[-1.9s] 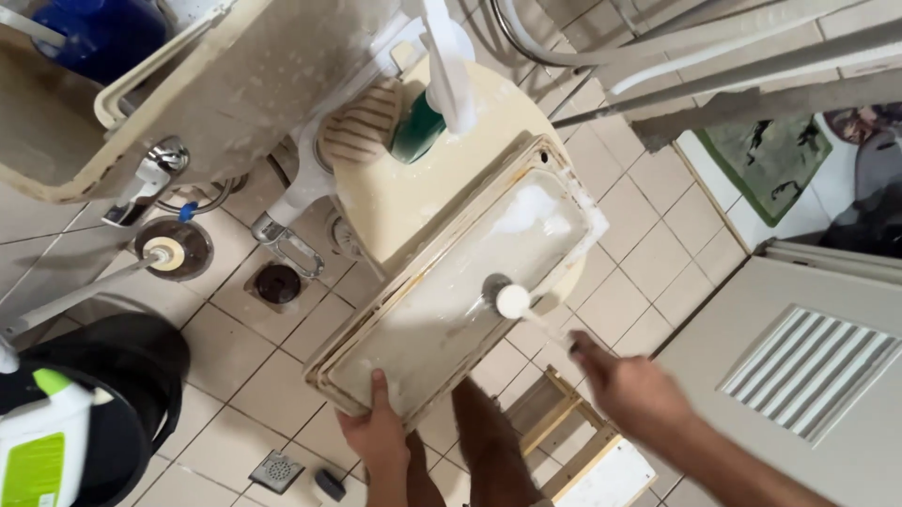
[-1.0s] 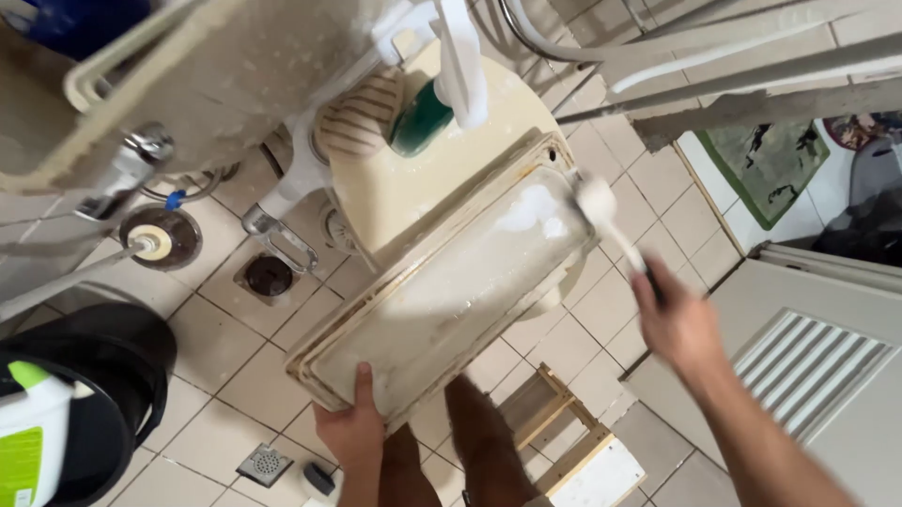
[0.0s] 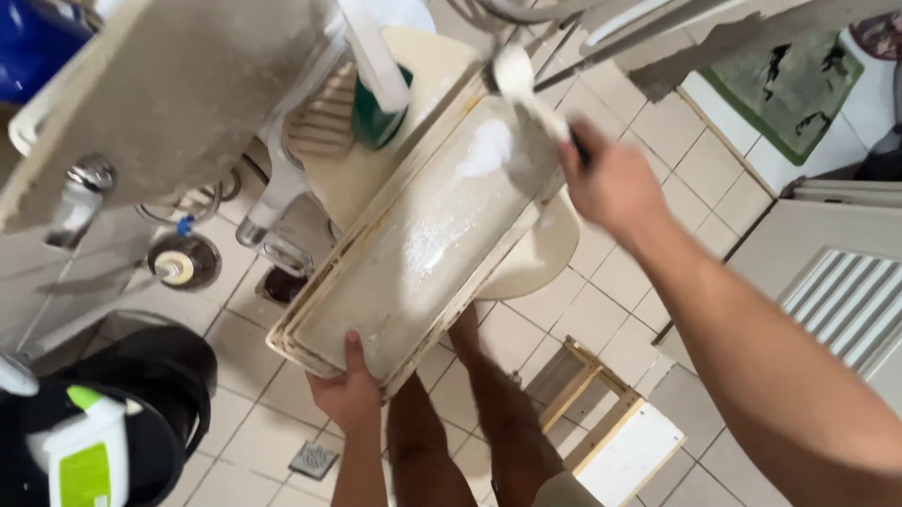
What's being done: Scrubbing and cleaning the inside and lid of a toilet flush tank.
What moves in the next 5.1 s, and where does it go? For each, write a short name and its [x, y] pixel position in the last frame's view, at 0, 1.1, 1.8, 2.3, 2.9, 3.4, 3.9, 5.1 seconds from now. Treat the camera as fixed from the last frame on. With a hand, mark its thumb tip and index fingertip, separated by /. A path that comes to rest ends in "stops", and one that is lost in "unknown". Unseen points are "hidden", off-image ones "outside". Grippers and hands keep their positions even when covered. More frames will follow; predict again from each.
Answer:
cream toilet tank lid: [423, 237] [431, 211] [429, 212] [431, 213] [435, 217] [436, 213] [444, 211] [454, 205]
white dish brush with dark grip: [560, 127] [556, 129] [543, 85] [507, 129] [537, 92] [599, 185] [522, 179] [492, 371]
left hand: [353, 337]/[320, 337] [408, 198]/[386, 168] [396, 201]/[402, 125] [395, 197]/[407, 126] [398, 205]/[404, 135] [403, 206]/[392, 134] [406, 207]/[389, 134] [306, 351]/[350, 311]
right hand: [565, 152]/[574, 133] [536, 209]/[537, 194] [543, 100]/[552, 81] [529, 133]/[537, 107] [553, 129]/[559, 109] [596, 244]/[596, 201] [537, 225]/[545, 206] [506, 377]/[518, 386]

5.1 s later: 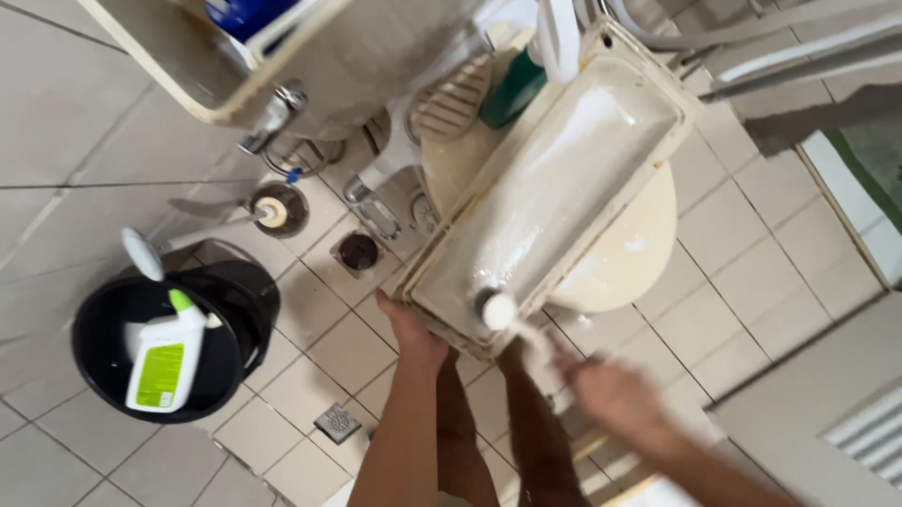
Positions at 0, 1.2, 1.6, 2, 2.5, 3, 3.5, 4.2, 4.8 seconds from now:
cream toilet tank lid: [543, 190] [554, 186] [563, 192] [560, 200] [554, 195] [556, 194] [550, 194] [557, 198] [537, 205]
white dish brush with dark grip: [547, 349] [520, 369] [491, 280] [520, 265] [569, 215] [478, 293] [489, 363] [639, 290] [703, 201]
left hand: [382, 291]/[425, 268] [385, 275]/[427, 260] [383, 284]/[419, 263] [392, 281]/[420, 265] [393, 276]/[413, 266] [376, 279]/[420, 260] [375, 269]/[417, 255] [408, 266]/[411, 262] [458, 296]/[425, 279]
right hand: [562, 356]/[569, 370] [528, 385]/[517, 339] [527, 298]/[514, 257] [562, 287]/[561, 260] [598, 246]/[600, 190] [493, 310]/[504, 266] [503, 383]/[493, 339] [643, 326]/[665, 290] [690, 226]/[713, 203]

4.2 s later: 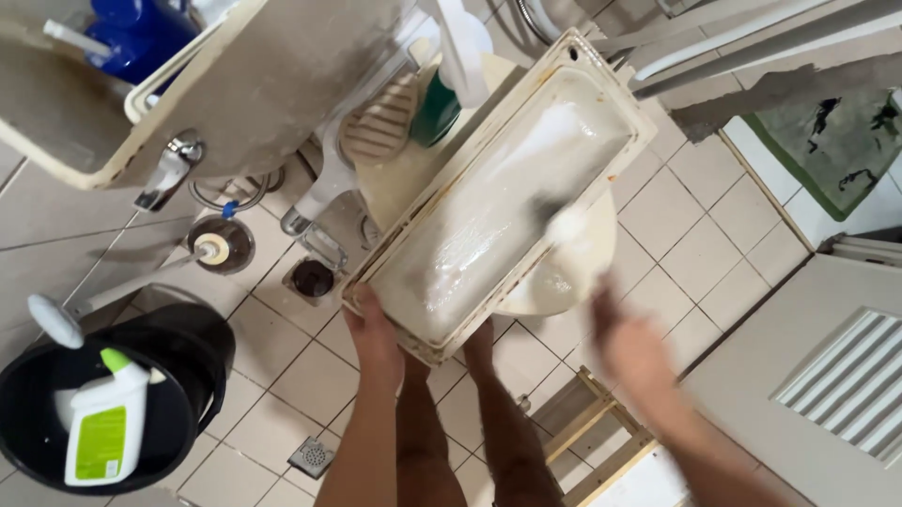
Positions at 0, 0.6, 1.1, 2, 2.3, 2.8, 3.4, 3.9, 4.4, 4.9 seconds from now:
cream toilet tank lid: [500, 197] [482, 207] [486, 212] [477, 206] [475, 210] [473, 205] [473, 213] [505, 251] [495, 194] [496, 213]
white dish brush with dark grip: [595, 279] [643, 183] [584, 157] [598, 107] [623, 153] [660, 219] [618, 266] [599, 262] [579, 238] [610, 196]
left hand: [355, 291]/[362, 283] [413, 313]/[379, 300] [413, 316]/[384, 305] [418, 316]/[389, 312] [418, 320]/[391, 319] [437, 334]/[384, 334] [458, 317]/[456, 277] [459, 361]/[449, 293] [445, 245]/[405, 235] [449, 315]/[415, 285]
right hand: [603, 315]/[619, 275] [633, 210]/[653, 183] [574, 220]/[582, 190] [588, 111]/[603, 90] [611, 163]/[623, 136] [629, 256]/[643, 225] [594, 271]/[592, 286] [576, 259]/[575, 271] [581, 247]/[590, 225] [603, 206]/[615, 185]

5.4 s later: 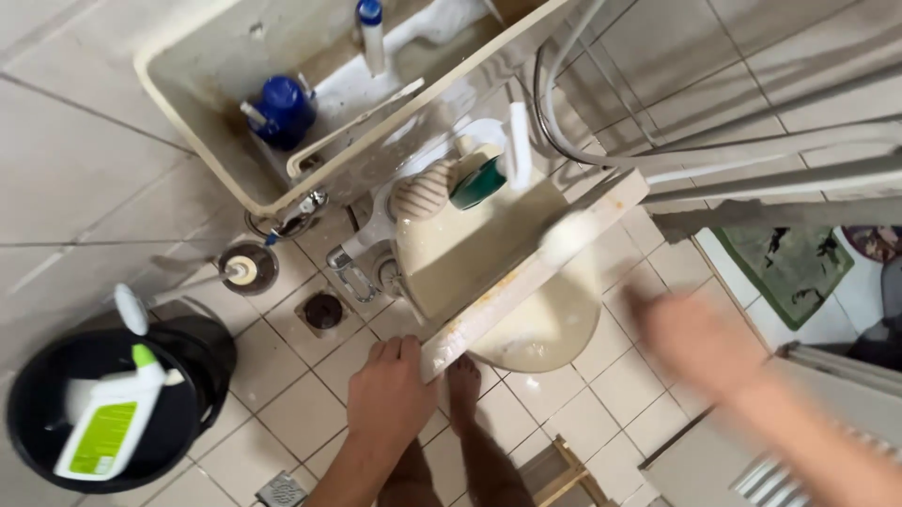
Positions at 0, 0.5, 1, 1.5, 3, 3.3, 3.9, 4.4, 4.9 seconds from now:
cream toilet tank lid: [528, 270] [514, 265] [518, 260] [515, 263] [537, 217] [545, 216] [537, 229] [536, 240] [529, 249]
white dish brush with dark grip: [620, 282] [524, 337] [659, 240] [598, 281] [508, 349] [563, 289] [491, 375] [531, 328] [464, 380]
left hand: [441, 378]/[415, 354] [432, 375]/[411, 344] [429, 368]/[411, 341] [430, 371]/[413, 337] [452, 329]/[434, 297] [438, 337]/[427, 295] [440, 342]/[422, 305] [435, 347]/[409, 299] [432, 344]/[406, 302]
right hand: [630, 317]/[639, 319] [582, 340]/[574, 317] [631, 303]/[630, 273] [639, 283]/[643, 265] [556, 371]/[543, 313] [561, 320]/[571, 287] [526, 395]/[509, 352] [524, 383]/[520, 335] [507, 416]/[480, 358]

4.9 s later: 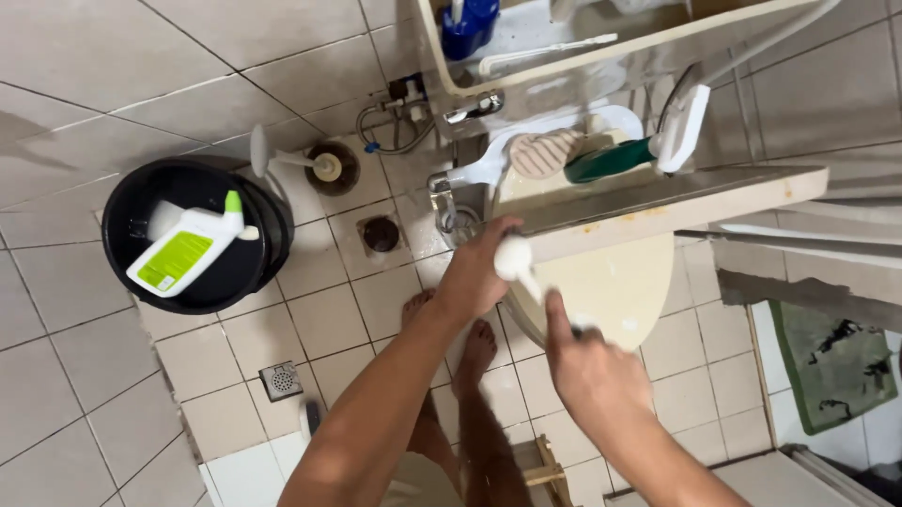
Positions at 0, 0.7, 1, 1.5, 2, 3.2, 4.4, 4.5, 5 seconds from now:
cream toilet tank lid: [660, 211] [664, 190] [708, 187] [699, 191] [745, 198] [703, 206] [707, 194] [733, 197] [787, 213]
white dish brush with dark grip: [545, 307] [551, 299] [776, 252] [803, 225] [776, 268] [600, 315] [673, 294] [640, 329] [734, 260]
left hand: [523, 268]/[519, 220] [526, 274]/[520, 235] [535, 264]/[533, 229] [528, 255]/[541, 223] [544, 266]/[550, 249] [548, 264]/[516, 246] [501, 274]/[493, 281] [503, 272]/[488, 277] [509, 282]/[525, 296]
right hand: [575, 351]/[569, 293] [593, 341]/[589, 290] [753, 281]/[766, 261] [756, 255]/[769, 251] [745, 294]/[764, 272] [640, 322]/[645, 302] [672, 315]/[690, 298] [642, 350]/[657, 327] [718, 307]/[745, 271]

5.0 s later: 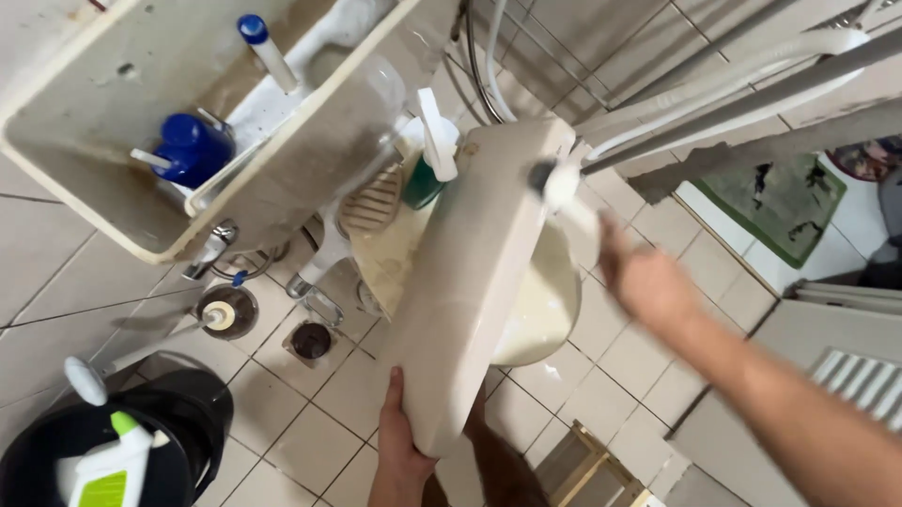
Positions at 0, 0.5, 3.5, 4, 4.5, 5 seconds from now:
cream toilet tank lid: [472, 282] [489, 297] [483, 175] stops
white dish brush with dark grip: [592, 228] [618, 259] [515, 236] stops
right hand: [609, 278]/[612, 228] [613, 270]/[621, 241] outside/[122, 120] [467, 63]/[538, 22] [429, 143]/[488, 102] [368, 249]/[372, 218]

